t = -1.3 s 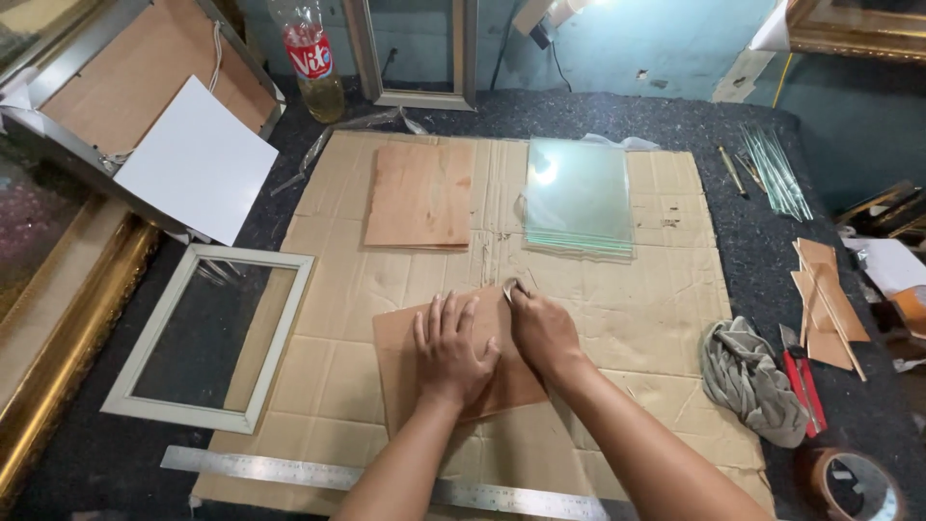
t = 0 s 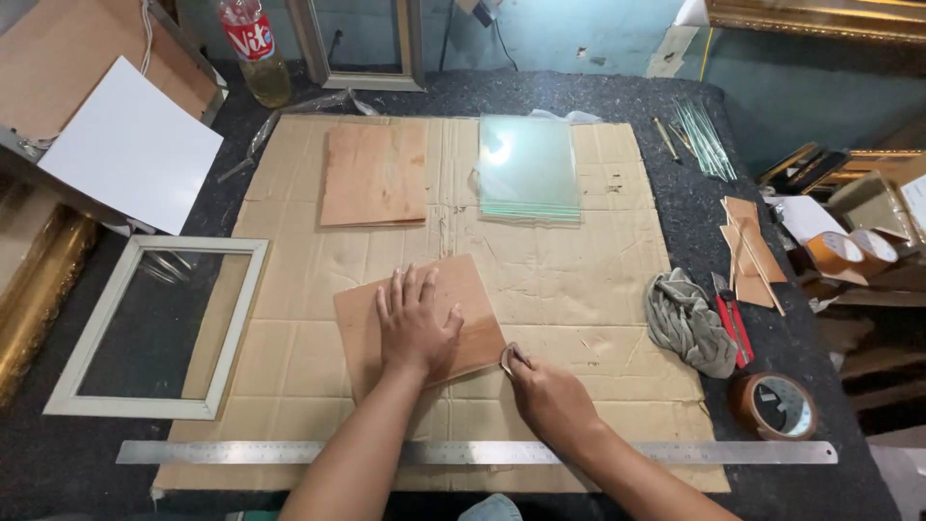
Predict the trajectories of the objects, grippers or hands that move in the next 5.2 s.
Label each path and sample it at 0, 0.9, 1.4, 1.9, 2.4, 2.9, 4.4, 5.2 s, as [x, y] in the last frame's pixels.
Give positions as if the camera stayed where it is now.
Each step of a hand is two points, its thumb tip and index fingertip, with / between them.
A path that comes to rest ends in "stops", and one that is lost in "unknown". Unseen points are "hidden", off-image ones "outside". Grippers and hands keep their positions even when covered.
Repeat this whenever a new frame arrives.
small folded sandpaper piece: [512, 357] [508, 353] [501, 344] [494, 323] [510, 351] [477, 286] [462, 244] [458, 242]
left hand: [457, 310]/[435, 272] [481, 343]/[463, 289] [472, 359]/[452, 294] [465, 330]/[442, 281] [462, 330]/[441, 282] [465, 321]/[443, 288] [467, 318]/[450, 271] [467, 320]/[451, 272]
right hand: [525, 380]/[507, 350] [511, 365]/[500, 344] [504, 360]/[495, 338] [504, 341]/[491, 313] [517, 365]/[505, 359] [481, 301]/[476, 289] [461, 254]/[459, 246] [459, 251]/[456, 245]

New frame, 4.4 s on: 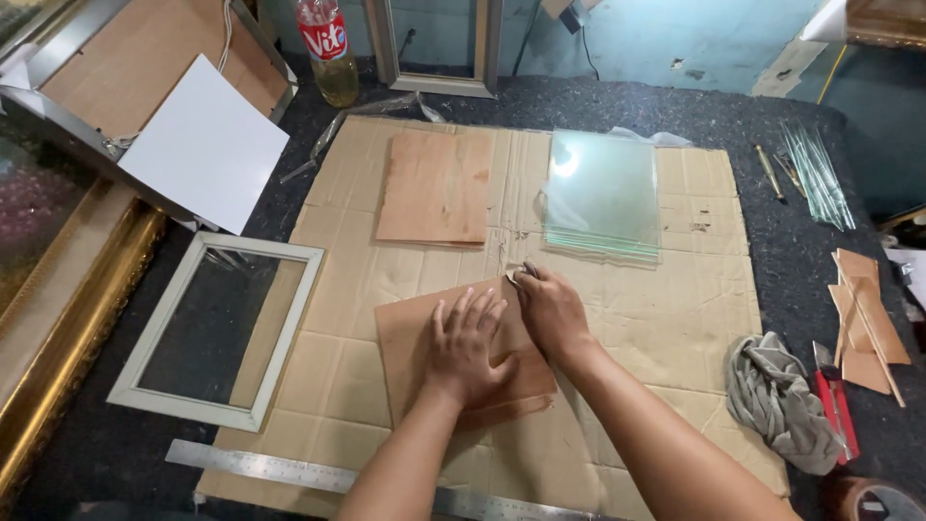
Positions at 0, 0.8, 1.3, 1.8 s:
small folded sandpaper piece: [518, 274] [514, 271] [520, 279] [520, 295]
right hand: [516, 286]/[514, 276] [514, 281]/[511, 273] [518, 290]/[516, 283] [515, 311]/[510, 308]

